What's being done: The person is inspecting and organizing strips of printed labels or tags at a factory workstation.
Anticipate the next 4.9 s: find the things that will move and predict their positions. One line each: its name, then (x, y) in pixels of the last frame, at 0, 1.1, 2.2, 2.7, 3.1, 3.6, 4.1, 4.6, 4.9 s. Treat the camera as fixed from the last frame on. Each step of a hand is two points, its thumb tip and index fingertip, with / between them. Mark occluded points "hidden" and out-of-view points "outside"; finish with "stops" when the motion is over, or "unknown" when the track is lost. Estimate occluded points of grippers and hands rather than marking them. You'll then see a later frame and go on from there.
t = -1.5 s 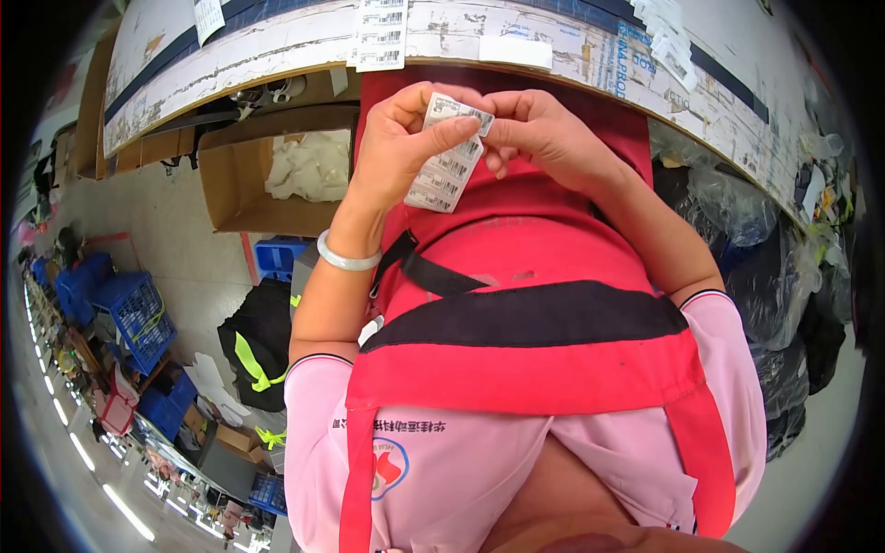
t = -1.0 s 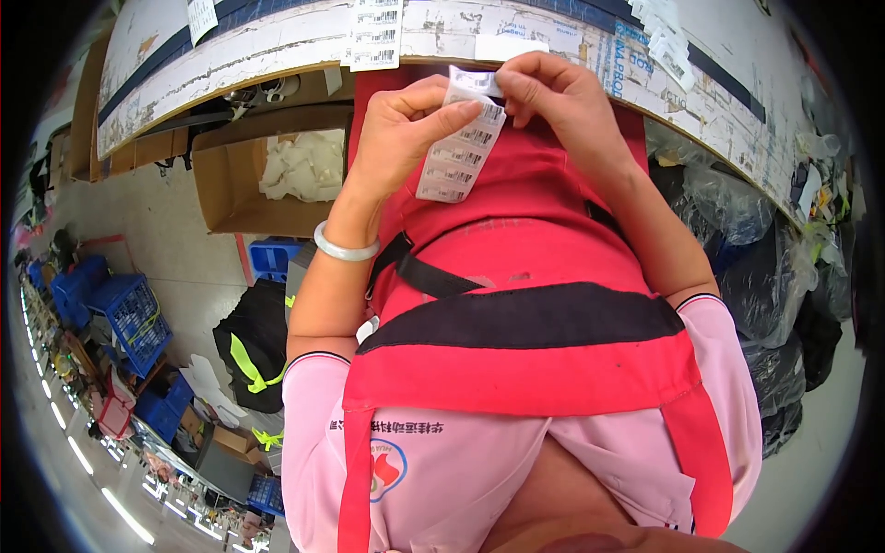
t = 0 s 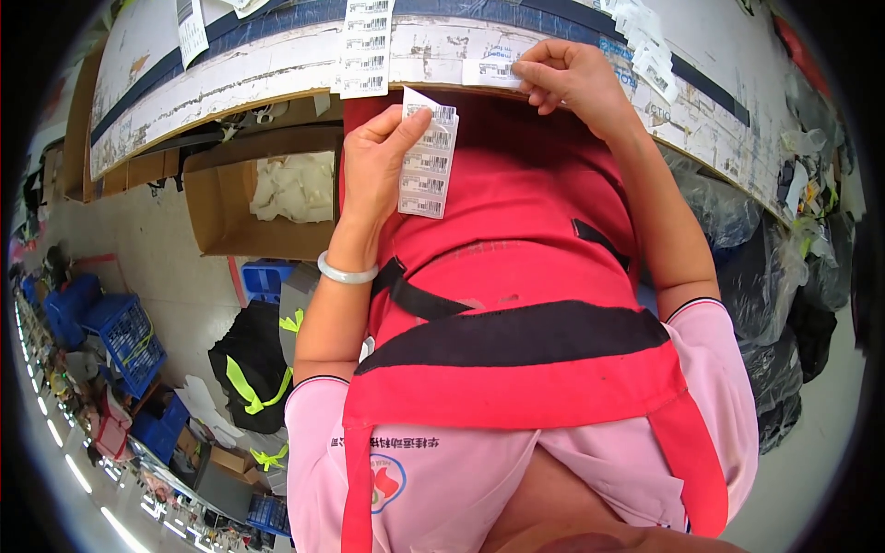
barcode label strip: (427, 156) hidden (428, 159) (441, 158) (459, 168) (446, 161) stops
small barcode label: (496, 71) (489, 68) (640, 65) hidden hidden hidden hidden hidden hidden
small barcode label: hidden hidden hidden hidden (447, 116) (500, 66) (491, 69) stops
right hand: (518, 65)/(519, 71) (509, 63)/(512, 70) (646, 71)/(650, 78) (516, 99)/(507, 97) (479, 129)/(477, 121) (529, 60)/(527, 69) (514, 63)/(517, 71) stops

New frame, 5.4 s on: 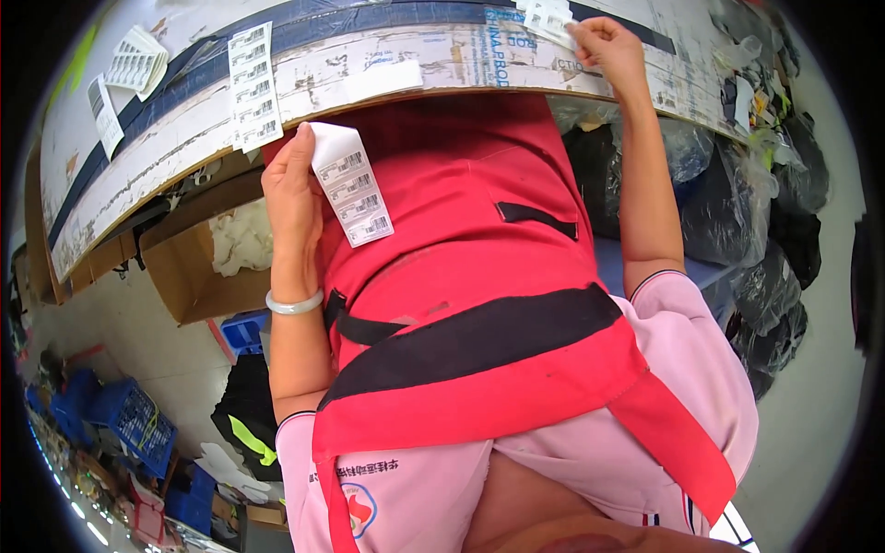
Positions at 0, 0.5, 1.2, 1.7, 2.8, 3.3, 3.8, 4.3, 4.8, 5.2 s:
barcode label strip: (350, 182) (360, 176) (369, 182) (367, 183) (372, 181) (361, 183) (370, 180) (372, 172) (368, 181) (369, 183)
small barcode label: hidden hidden (352, 159) (384, 73) (376, 78) (546, 21) hidden hidden hidden hidden
small barcode label: hidden hidden hidden hidden hidden hidden hidden (354, 160) (378, 77) (377, 77)
left hand: (303, 131)/(326, 129) (310, 122)/(333, 117) (366, 168)/(365, 145) (330, 135)/(358, 143) (336, 133)/(364, 140) (342, 165)/(354, 148) (346, 150)/(356, 134) (360, 165)/(372, 166) (329, 139)/(366, 153) (332, 139)/(366, 152)
right hand: (569, 27)/(573, 31) (387, 147)/(390, 148) (376, 142)/(373, 139) (407, 59)/(410, 67) (398, 64)/(404, 73) (562, 24)/(564, 33) (389, 162)/(393, 162) (384, 140)/(382, 137) (400, 61)/(404, 67) (398, 61)/(401, 68)

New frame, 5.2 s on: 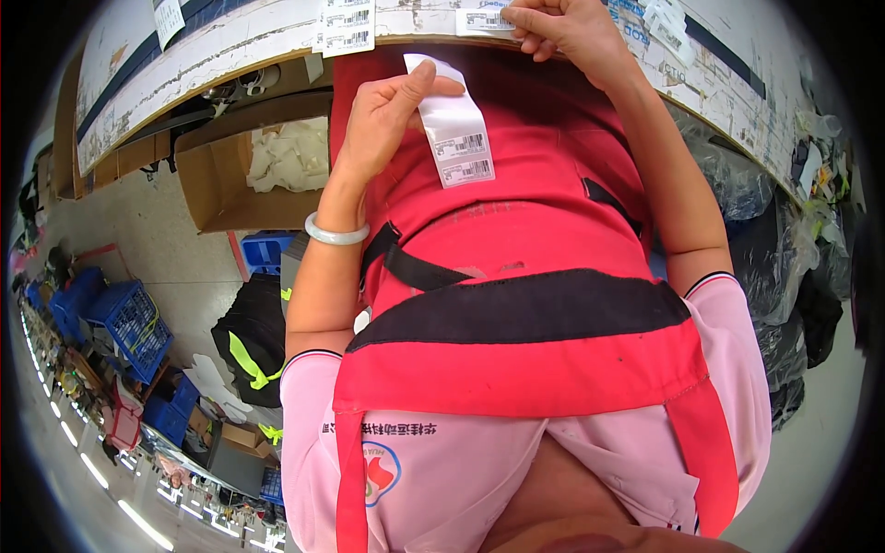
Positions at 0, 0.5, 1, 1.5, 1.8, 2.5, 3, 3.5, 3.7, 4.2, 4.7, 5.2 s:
barcode label strip: (454, 122) (453, 122) (453, 124) (447, 106) (439, 98) (442, 114) (443, 113) (443, 113) (442, 112) (457, 118) stops
small barcode label: (485, 19) (481, 22) (655, 21) hidden hidden hidden hidden hidden hidden hidden hidden hidden
small barcode label: hidden hidden hidden hidden (438, 104) (487, 19) (483, 20) (514, 12) (662, 28) (669, 27) hidden hidden
blank white tag: hidden hidden hidden hidden hidden hidden hidden hidden (522, 4) (522, 4) (540, 10) (584, 33)
left hand: (427, 65)/(456, 90) (431, 67)/(457, 93) (439, 110)/(453, 96) (448, 101)/(460, 90) (452, 121)/(453, 101) (435, 84)/(455, 102) unknown
right hand: (512, 11)/(513, 18) (508, 13)/(509, 20) (669, 29)/(670, 37) (489, 131)/(490, 134) (474, 96)/(473, 100) (516, 10)/(517, 18) (512, 12)/(513, 19) (554, 3)/(549, 18) (687, 27)/(680, 32) (674, 44)/(685, 40) (597, 34)/(573, 24) (625, 53)/(612, 47)

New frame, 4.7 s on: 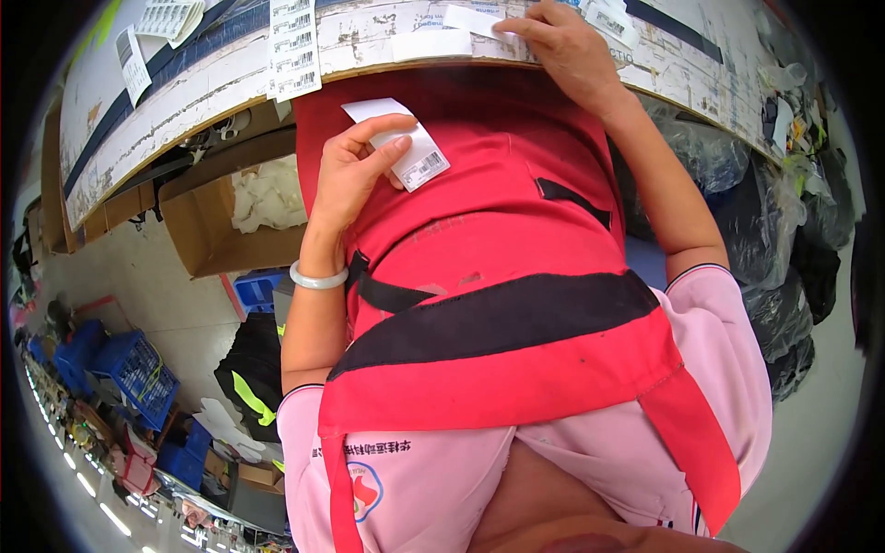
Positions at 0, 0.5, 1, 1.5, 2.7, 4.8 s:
barcode label strip: (404, 141) (409, 139) (404, 111) (410, 119) (407, 151) (407, 149)
small barcode label: hidden hidden (421, 129) (418, 134) hidden (515, 40)
blank white tag: (473, 21) (519, 35) (525, 38) (525, 38) (525, 38) (517, 42)
left hand: (407, 142)/(413, 124) (411, 135)/(418, 119) (407, 122)/(423, 115) (418, 143)/(427, 148) (382, 118)/(415, 139) (386, 118)/(415, 137)
right hand: (533, 32)/(508, 28) (565, 46)/(550, 42) (446, 124)/(443, 132) (455, 119)/(448, 118) (561, 19)/(558, 22) (536, 33)/(538, 43)

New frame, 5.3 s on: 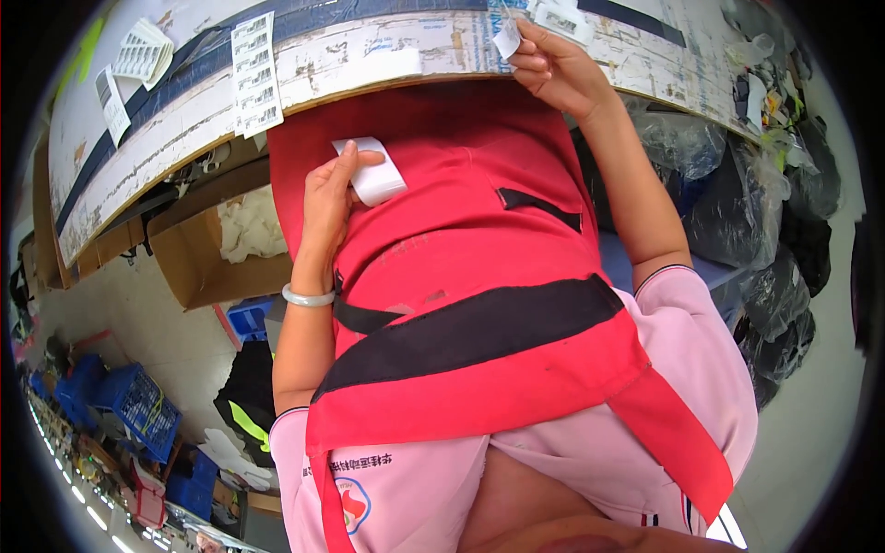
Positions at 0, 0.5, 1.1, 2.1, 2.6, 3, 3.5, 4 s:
barcode label strip: (373, 171) (372, 170) (269, 222) hidden hidden hidden hidden hidden
barcode label strip: (256, 73) (256, 73) (256, 73) (256, 73) (255, 86) (290, 172) (325, 198) (331, 201)
small barcode label: (509, 30) (562, 19) (546, 1) hidden hidden hidden hidden hidden
blank white tag: (506, 41) (563, 20) (545, 2) hidden hidden hidden hidden hidden
left hand: (349, 145)/(380, 159) (348, 147)/(377, 159) (255, 219)/(260, 209) (264, 199)/(264, 190) (258, 173)/(277, 164) (280, 151)/(296, 147) (332, 152)/(341, 146) (344, 162)/(345, 151)
right hand: (525, 27)/(514, 34) (575, 21)/(580, 27) (548, 7)/(565, 1) (375, 55)/(362, 25) (282, 110)/(280, 107) (323, 185)/(320, 171) (346, 132)/(340, 137) (364, 155)/(361, 163)

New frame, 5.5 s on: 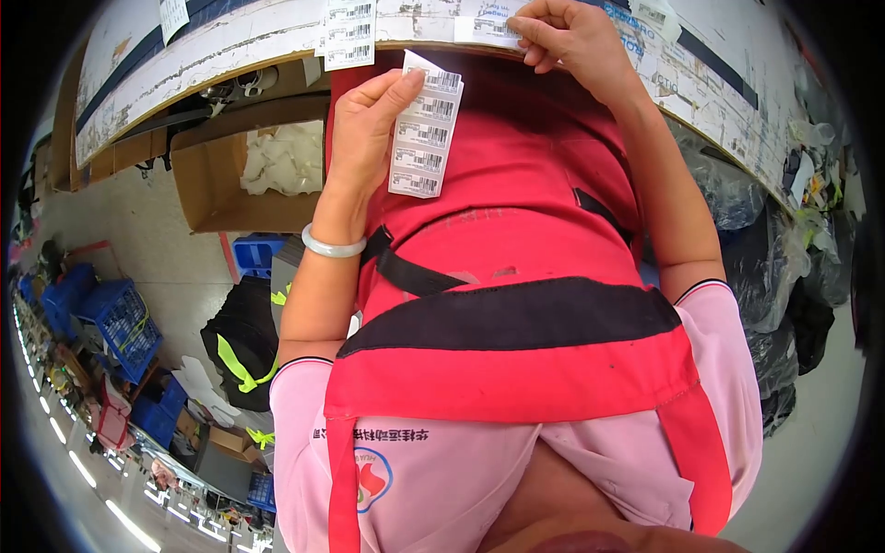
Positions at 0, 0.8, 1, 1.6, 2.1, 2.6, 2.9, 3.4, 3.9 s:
barcode label strip: (425, 127) (432, 131) (433, 132) (426, 134) (444, 124) (442, 126) (425, 130) stops
small barcode label: (494, 28) (483, 29) (482, 29) (543, 18) (663, 17) hidden hidden hidden hidden
small barcode label: hidden hidden hidden hidden hidden (448, 80) (452, 64) (486, 29) (482, 29)
left hand: (416, 79)/(430, 79) (423, 82)/(437, 81) (424, 83)/(437, 82) (414, 87)/(428, 87) (428, 78)/(442, 77) (431, 78)/(443, 83) (398, 65)/(417, 78) (407, 64)/(426, 73) (409, 64)/(428, 74)
right hand: (518, 21)/(521, 30) (507, 21)/(510, 30) (504, 21)/(508, 31) (574, 10)/(569, 17) (651, 17)/(661, 21) (475, 82)/(472, 79) (489, 69)/(488, 61) (515, 21)/(517, 30) (508, 22)/(511, 30)

